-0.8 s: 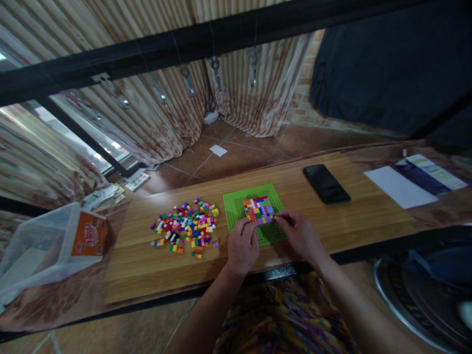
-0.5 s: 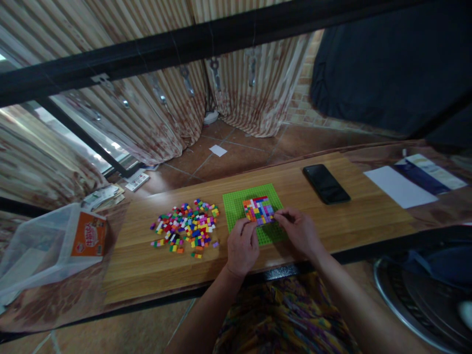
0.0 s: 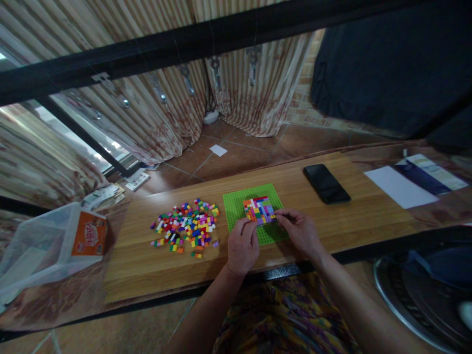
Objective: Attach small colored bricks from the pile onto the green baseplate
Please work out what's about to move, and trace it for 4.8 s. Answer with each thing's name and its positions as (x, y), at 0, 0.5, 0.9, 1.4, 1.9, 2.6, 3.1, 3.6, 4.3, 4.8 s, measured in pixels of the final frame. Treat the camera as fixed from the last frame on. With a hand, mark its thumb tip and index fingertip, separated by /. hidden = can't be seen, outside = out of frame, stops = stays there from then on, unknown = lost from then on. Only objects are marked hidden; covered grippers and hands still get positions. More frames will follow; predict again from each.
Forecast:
small light purple brick: (216, 244) (216, 244) (216, 244) (216, 244) (216, 246) (273, 223) (272, 217) stops
small dark green brick: (192, 254) (192, 254) (192, 254) hidden hidden hidden hidden hidden hidden (229, 235)
left hand: (253, 230)/(259, 225) (254, 230)/(260, 225) (253, 230)/(259, 224) (197, 255)/(195, 244) (196, 261)/(196, 252) (199, 255)/(201, 250) (200, 254)/(203, 249) (200, 253)/(202, 248) (199, 254)/(201, 248) (231, 238)/(232, 234)
right hand: (276, 216)/(273, 215) (275, 214)/(274, 214) (272, 213)/(273, 213) (284, 217)/(283, 218) (224, 251)/(218, 251) (278, 228)/(274, 226) (274, 220)/(273, 219) (272, 216)/(274, 217) (281, 213)/(281, 216) (289, 215)/(288, 218)

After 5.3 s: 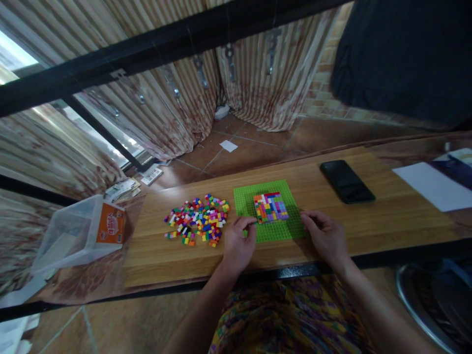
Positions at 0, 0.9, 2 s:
left hand: (252, 226)/(258, 224) (259, 226)/(258, 216) (261, 218)/(260, 216)

